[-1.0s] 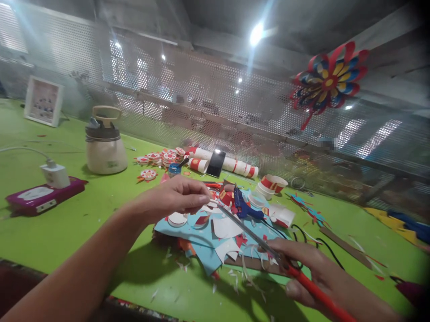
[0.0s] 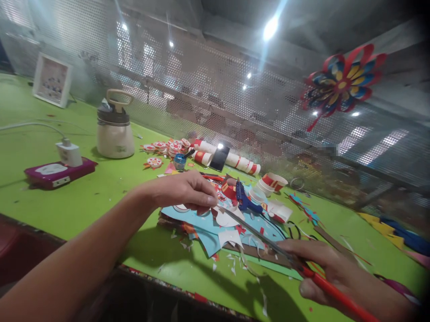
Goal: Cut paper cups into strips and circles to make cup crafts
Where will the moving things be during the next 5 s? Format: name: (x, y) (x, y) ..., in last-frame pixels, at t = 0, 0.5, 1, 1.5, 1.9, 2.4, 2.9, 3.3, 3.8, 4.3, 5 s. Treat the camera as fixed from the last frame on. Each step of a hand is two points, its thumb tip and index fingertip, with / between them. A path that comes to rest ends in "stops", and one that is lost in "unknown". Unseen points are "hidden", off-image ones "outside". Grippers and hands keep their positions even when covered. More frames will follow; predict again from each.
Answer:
red-handled scissors: (294, 263) (294, 263) (294, 262) (296, 264) (294, 262) (295, 261) (293, 270) (297, 276) (301, 289) (295, 280) (302, 272)
thin white paper cup strip: (220, 203) (222, 203) (222, 202) (222, 203) (221, 203) (222, 201) (228, 201) (227, 202) (230, 210) (235, 205) (236, 204)
left hand: (218, 206)/(208, 217) (220, 205)/(207, 216) (220, 206)/(206, 214) (222, 207)/(206, 215) (222, 207)/(211, 216) (221, 204)/(215, 214) (227, 201)/(223, 212) (225, 203)/(222, 214) (223, 213)/(222, 223) (234, 208)/(229, 218) (238, 204)/(236, 220)
right hand: (293, 285)/(272, 249) (293, 291)/(274, 248) (284, 288)/(267, 255) (284, 285)/(267, 252) (282, 284)/(269, 263) (282, 279)/(270, 253) (290, 292)/(263, 258) (309, 304)/(260, 266) (318, 321)/(267, 285) (297, 310)/(261, 268) (305, 290)/(266, 259)

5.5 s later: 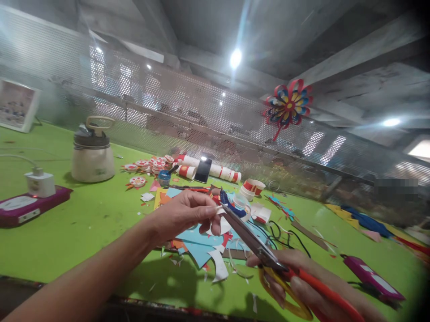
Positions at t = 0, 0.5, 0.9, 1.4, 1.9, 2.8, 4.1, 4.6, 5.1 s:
red-handled scissors: (274, 263) (264, 257) (257, 253) (254, 253) (253, 250) (249, 251) (280, 259) (279, 259) (279, 247)
thin white paper cup strip: (220, 210) (218, 184) (218, 186) (217, 187) (218, 191) (219, 193) (210, 203) (209, 198) (217, 206)
left hand: (218, 210)/(216, 225) (215, 192)/(218, 200) (212, 193)/(215, 204) (212, 192)/(216, 204) (216, 195)/(219, 212) (216, 196)/(215, 210) (202, 197)/(202, 202) (204, 192)/(201, 194) (204, 199)/(201, 203)

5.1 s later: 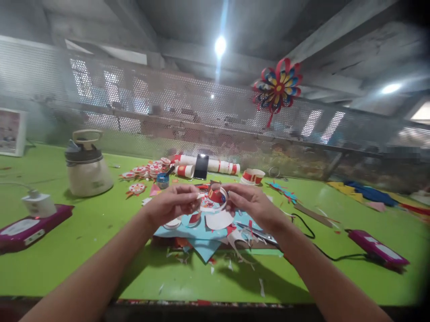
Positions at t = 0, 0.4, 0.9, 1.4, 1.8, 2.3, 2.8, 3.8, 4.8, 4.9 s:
thin white paper cup strip: (212, 202) (211, 204) (215, 212) (215, 216) (214, 220) (212, 221) (213, 220) (206, 196) (205, 185) (206, 187)
blue hot glue gun: (230, 198) (230, 198) (230, 198) (230, 198) (230, 198) (230, 198) (230, 198) (230, 198) (245, 178) (251, 173)
curved red and white paper cup piece: (215, 193) (215, 193) (215, 193) (215, 193) (215, 193) (215, 193) (215, 193) (215, 193) (231, 180) (230, 174)
left hand: (199, 197)/(197, 201) (204, 207)/(201, 217) (211, 212)/(206, 226) (211, 215)/(212, 225) (213, 221)/(207, 233) (212, 216)/(207, 232) (214, 219)/(206, 229) (199, 197)/(200, 204) (198, 189)/(202, 195) (200, 190)/(203, 196)
right hand: (228, 196)/(218, 194) (221, 204)/(221, 214) (220, 214)/(224, 223) (221, 217)/(222, 225) (216, 222)/(217, 231) (217, 224)/(217, 232) (216, 223)/(219, 234) (246, 187)/(243, 192) (242, 183)/(241, 179) (248, 178)/(246, 178)

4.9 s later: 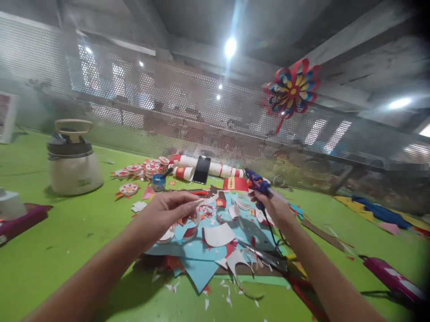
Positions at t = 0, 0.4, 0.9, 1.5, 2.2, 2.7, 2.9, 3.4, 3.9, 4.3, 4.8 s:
thin white paper cup strip: (206, 200) (206, 201) (212, 208) (212, 209) (211, 210) (213, 211) stops
blue hot glue gun: (258, 183) (259, 187) (262, 216) (264, 218) (265, 220) (266, 221) (266, 219) (267, 219) (269, 219) (269, 221) (267, 223)
curved red and white paper cup piece: (235, 184) (226, 228) stops
left hand: (199, 204)/(202, 211) (199, 204)/(199, 214) (204, 210)/(202, 223) (204, 212)/(200, 229) (202, 213)/(198, 228) (204, 215)/(201, 230) (203, 218)/(200, 233) (202, 220)/(200, 234) (202, 218)/(198, 234) stops
right hand: (254, 190)/(251, 189) (258, 195)/(249, 201) (269, 227)/(253, 240) (267, 231)/(263, 252) (264, 234)/(266, 253) (267, 233)/(266, 255) (271, 231)/(268, 255) (274, 230)/(267, 256) (277, 230)/(268, 256) (273, 233)/(271, 255) (268, 235)/(263, 254)

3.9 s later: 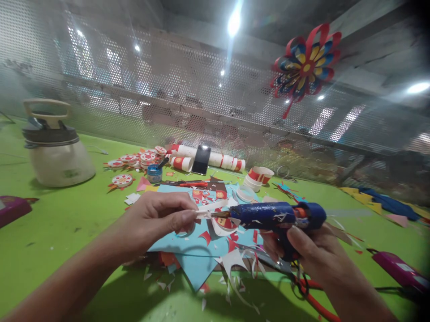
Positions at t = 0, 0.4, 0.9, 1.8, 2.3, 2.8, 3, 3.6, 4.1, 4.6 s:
thin white paper cup strip: (210, 208) (209, 206) (210, 207) (210, 208) (210, 207) (210, 207) (209, 207) (208, 206) (204, 204) (193, 185)
blue hot glue gun: (277, 216) (276, 218) (274, 221) (275, 220) (277, 226) (279, 220) (286, 221) (277, 219) (276, 213) (232, 224)
left hand: (195, 214)/(190, 233) (194, 211)/(190, 231) (195, 212)/(191, 231) (195, 214)/(191, 233) (196, 210)/(190, 231) (195, 212)/(191, 230) (194, 210)/(189, 231) (192, 210)/(188, 230) (189, 205)/(187, 225) (182, 186)/(184, 193)
right hand: (287, 229)/(274, 258) (280, 232)/(277, 256) (275, 235)/(268, 254) (279, 233)/(274, 257) (277, 243)/(263, 257) (282, 234)/(272, 255) (288, 234)/(271, 256) (282, 234)/(271, 252) (281, 225)/(269, 241) (241, 234)/(230, 222)

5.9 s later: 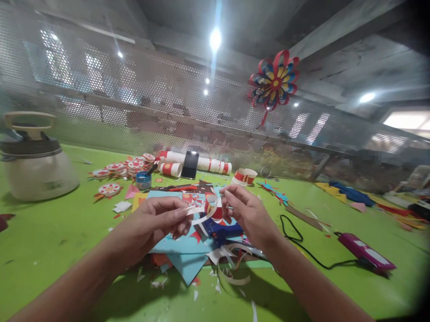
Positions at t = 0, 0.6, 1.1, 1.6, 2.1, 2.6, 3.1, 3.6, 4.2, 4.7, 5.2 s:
thin white paper cup strip: (205, 210) (206, 226) (206, 226) (205, 226) (205, 227) (205, 227) (206, 227) (204, 224) (207, 226) (208, 228) (208, 236)
left hand: (186, 212)/(185, 226) (195, 224)/(193, 239) (195, 224)/(193, 241) (197, 226)/(195, 244) (198, 226)/(196, 243) (199, 226)/(197, 244) (200, 226)/(195, 246) (201, 223)/(195, 244) (203, 230)/(198, 248) (200, 233)/(198, 250) (201, 240)/(199, 257)
right hand: (224, 195)/(219, 197) (216, 217)/(218, 229) (216, 217)/(219, 229) (213, 219)/(214, 223) (213, 220)/(215, 225) (213, 221)/(215, 227) (215, 219)/(217, 226) (212, 223)/(214, 228) (216, 220)/(217, 224) (218, 223)/(220, 227) (216, 232)/(218, 237)

